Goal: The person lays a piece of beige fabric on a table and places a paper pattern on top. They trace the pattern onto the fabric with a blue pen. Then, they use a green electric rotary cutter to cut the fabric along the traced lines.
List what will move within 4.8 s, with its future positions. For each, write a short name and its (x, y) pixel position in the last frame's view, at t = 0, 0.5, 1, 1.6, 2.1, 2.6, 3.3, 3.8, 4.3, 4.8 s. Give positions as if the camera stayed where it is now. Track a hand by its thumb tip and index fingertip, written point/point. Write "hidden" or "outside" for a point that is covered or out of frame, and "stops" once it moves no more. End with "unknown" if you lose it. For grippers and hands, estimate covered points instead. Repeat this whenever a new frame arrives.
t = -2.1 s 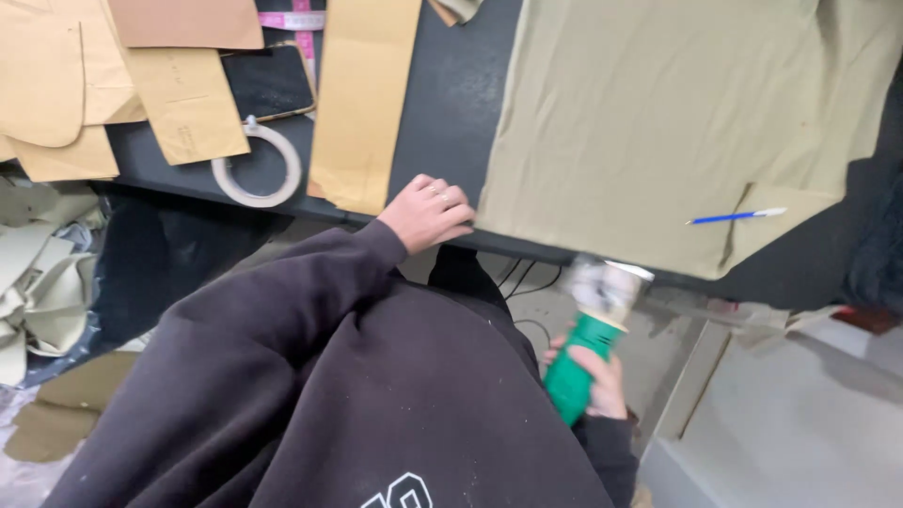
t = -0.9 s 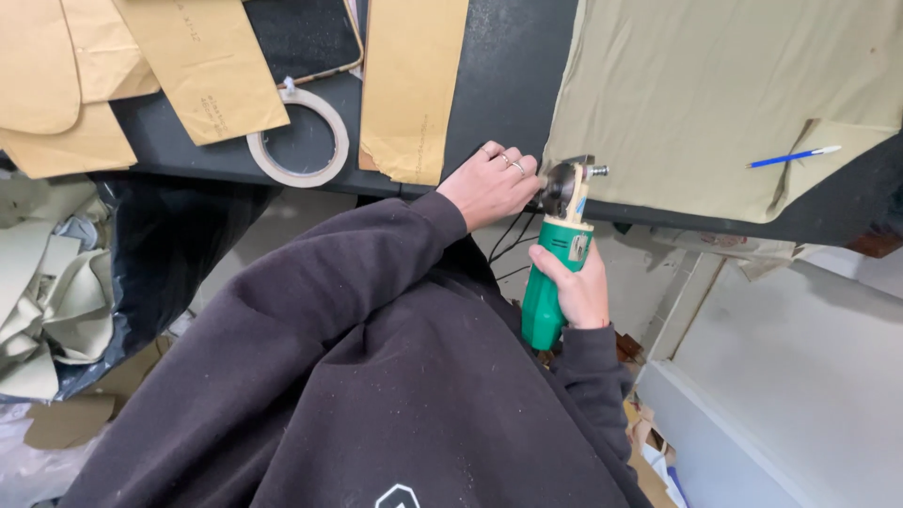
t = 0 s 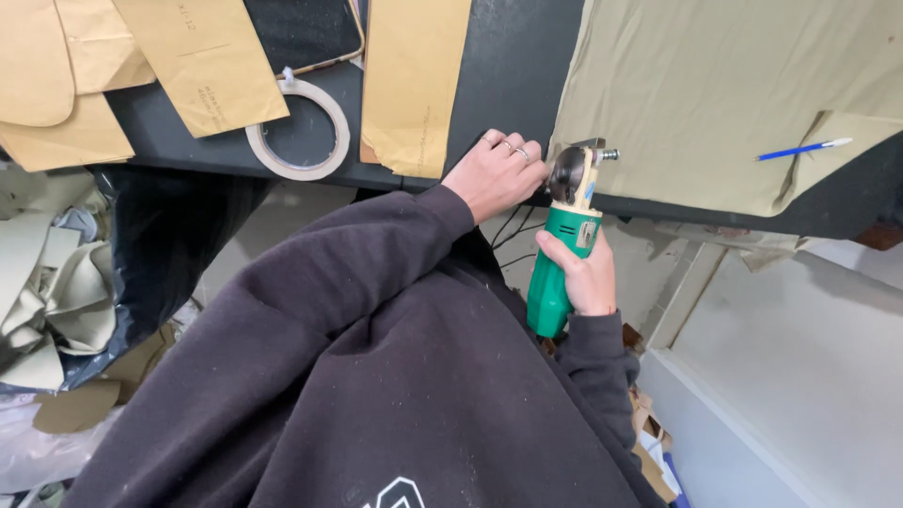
green electric rotary cutter: (569, 237) (571, 238) (570, 227) (571, 211) (569, 201) (567, 194) (585, 161) (622, 102) (648, 38) (660, 1)
narrow beige fabric strip: hidden hidden hidden (549, 148) (546, 148) (542, 142) (550, 122) (565, 99) (569, 60) (578, 38)
left hand: (537, 182)/(531, 176) (528, 178)/(533, 171) (530, 185)/(533, 172) (527, 179)/(526, 171) (531, 171)/(524, 165) (534, 166)/(524, 161) (511, 184)/(503, 182) (509, 183)/(503, 178) (494, 168)/(487, 166) (481, 182)/(474, 182)
right hand: (543, 240)/(558, 231) (545, 236)/(560, 226) (546, 226)/(561, 215) (545, 212)/(559, 199) (542, 201)/(554, 194) (540, 195)/(552, 184) (561, 161)/(573, 154) (596, 103)/(602, 102) (625, 37)/(625, 48) outside/(634, 9)

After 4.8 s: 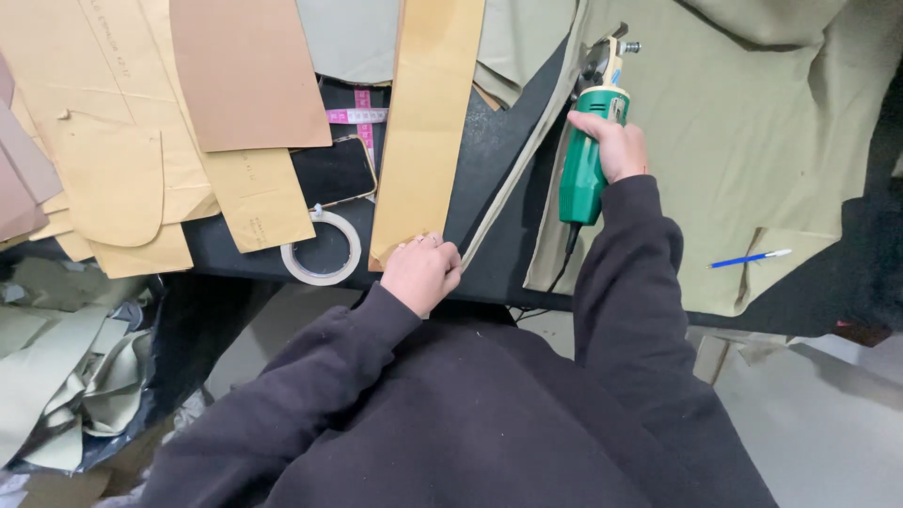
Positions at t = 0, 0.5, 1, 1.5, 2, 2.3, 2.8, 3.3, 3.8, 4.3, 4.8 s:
green electric rotary cutter: (598, 119) (609, 82) (592, 85) (619, 380) (615, 345) (615, 333) (622, 302) (631, 271) (640, 235) (652, 195) (664, 155)
narrow beige fabric strip: (528, 152) (522, 140) (493, 128) (486, 156) stops
left hand: (456, 268)/(450, 268) (445, 266)/(439, 267) (413, 250)/(406, 247) (550, 249)/(559, 219) (581, 281)/(590, 190) (580, 280)/(588, 188) (579, 278)/(588, 187) (578, 275)/(589, 185) (578, 271)/(588, 182) (581, 268)/(590, 177) (583, 265)/(592, 174)
right hand: (579, 116)/(580, 124) (589, 76)/(590, 90) (582, 116)/(582, 120) (606, 402)/(612, 366) (593, 357)/(604, 343) (595, 343)/(606, 330) (601, 308)/(611, 297) (611, 278)/(614, 272) (618, 242)/(623, 234) (630, 203)/(631, 204) (642, 164)/(642, 169)

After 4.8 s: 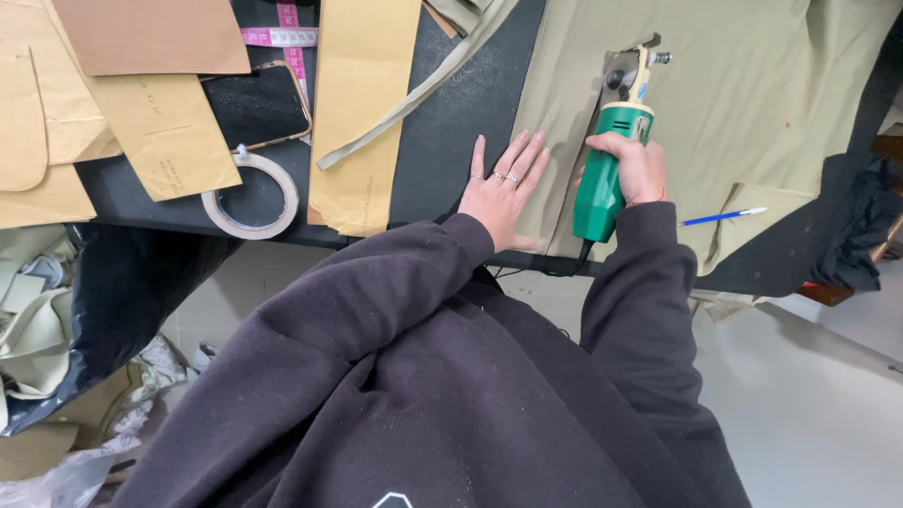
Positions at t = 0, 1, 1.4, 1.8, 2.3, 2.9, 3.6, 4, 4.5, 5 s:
green electric rotary cutter: (619, 131) (625, 74) (639, 35) outside outside outside outside outside outside outside
wide beige fabric strip: (559, 113) (559, 113) (559, 113) (559, 113) (559, 113) (601, 5) outside stops
left hand: (532, 246)/(544, 149) (524, 245)/(534, 147) (522, 240)/(534, 142) (520, 233)/(537, 133) (520, 215)/(545, 125) (520, 163)/(494, 134) outside outside outside outside
right hand: (596, 140)/(597, 145) (605, 80)/(603, 91) (617, 39)/(613, 50) outside/(627, 8) outside outside outside outside outside outside

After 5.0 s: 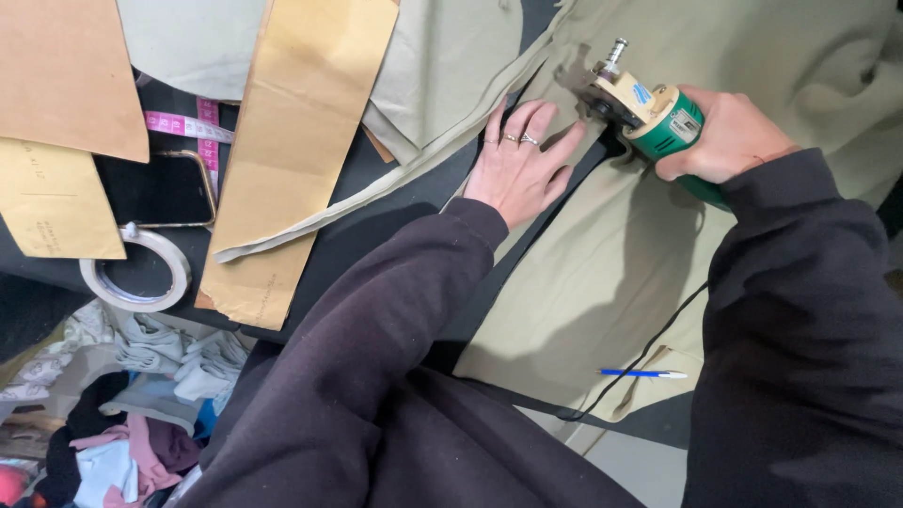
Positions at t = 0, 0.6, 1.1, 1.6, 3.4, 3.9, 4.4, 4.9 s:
green electric rotary cutter: (663, 127) (650, 117) (638, 104) (627, 93) outside outside outside outside
large beige fabric sheet: (649, 212) (649, 212) (649, 212) (649, 212) hidden hidden (728, 472) (728, 472)
right hand: (662, 170)/(660, 116) (648, 158)/(650, 102) (637, 147)/(636, 92) (627, 140)/(628, 84) outside outside outside outside

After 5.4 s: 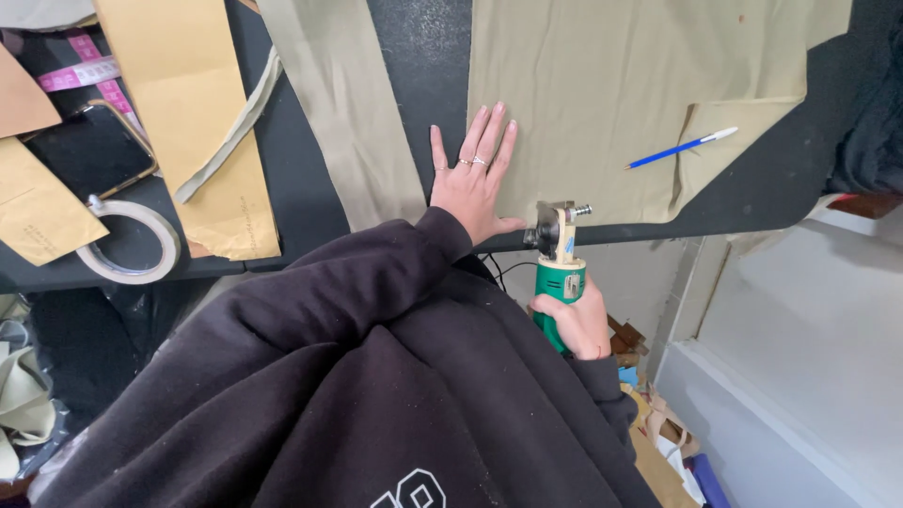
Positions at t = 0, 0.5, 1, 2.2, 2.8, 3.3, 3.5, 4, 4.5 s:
green electric rotary cutter: (559, 282) (557, 262) (559, 236) (574, 143) (587, 81) (597, 32) (600, 8) outside outside
left hand: (520, 228)/(511, 123) (513, 231)/(512, 126) (511, 231)/(512, 125) (508, 226)/(508, 120) (512, 220)/(509, 113) (511, 215)/(509, 107) (510, 212)/(508, 104) (510, 203)/(508, 95) (506, 204)/(506, 96)
right hand: (538, 300)/(553, 280) (534, 276)/(550, 255) (537, 250)/(553, 231) (549, 158)/(556, 150) (562, 97)/(565, 98) (572, 50)/(574, 56) (576, 26)/(579, 34) outside outside

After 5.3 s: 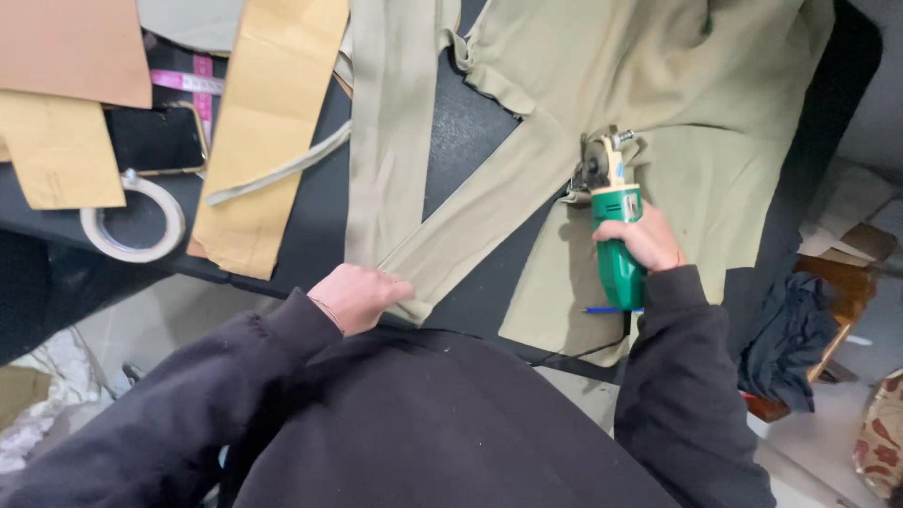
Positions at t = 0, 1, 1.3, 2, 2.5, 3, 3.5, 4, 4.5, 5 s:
green electric rotary cutter: (615, 214) (611, 210) (624, 176) (620, 148) (603, 128) (590, 122) (604, 139) (621, 158) (595, 132) (581, 122)
wide beige fabric strip: (480, 212) (501, 115) (464, 149) stops
left hand: (383, 306)/(402, 294) (531, 149)/(552, 117) (528, 166)/(551, 133) (527, 170)/(554, 136) (525, 170)/(551, 137) (525, 170)/(547, 139) (517, 140)/(506, 94) (514, 139)/(504, 93) (511, 154)/(521, 125) (511, 152)/(521, 127)
right hand: (600, 227)/(604, 215) (603, 235)/(609, 201) (619, 200)/(624, 163) (623, 178)/(615, 138) (605, 158)/(592, 116) (594, 152)/(583, 114) (605, 170)/(594, 126) (624, 185)/(616, 149) (599, 164)/(585, 124) (585, 152)/(577, 118)

